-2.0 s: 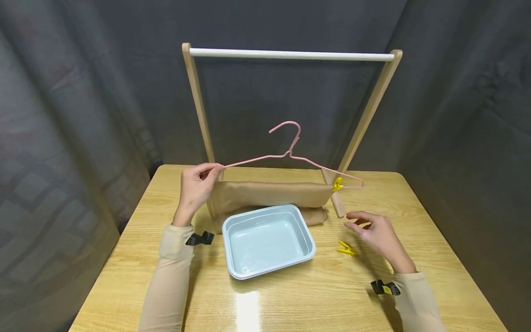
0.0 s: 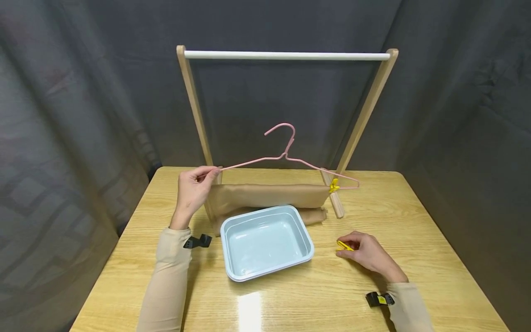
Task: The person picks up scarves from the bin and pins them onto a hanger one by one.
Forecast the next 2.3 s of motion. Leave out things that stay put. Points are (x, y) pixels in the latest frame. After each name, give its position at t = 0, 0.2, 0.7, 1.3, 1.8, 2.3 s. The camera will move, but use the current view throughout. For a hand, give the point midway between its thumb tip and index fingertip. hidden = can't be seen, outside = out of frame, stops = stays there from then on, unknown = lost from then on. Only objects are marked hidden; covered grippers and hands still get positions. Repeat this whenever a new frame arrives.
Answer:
yellow clothespin: (345, 245) (344, 245) (339, 236) (330, 226) (315, 217) (303, 208)
right hand: (341, 250) (342, 250) (340, 240) (332, 227) (320, 222) (312, 213)

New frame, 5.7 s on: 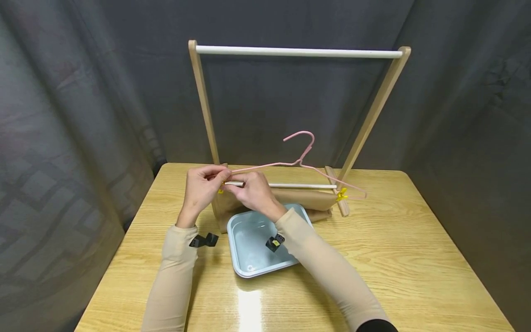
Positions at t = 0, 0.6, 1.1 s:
right hand: (223, 185) (225, 181) (240, 180)

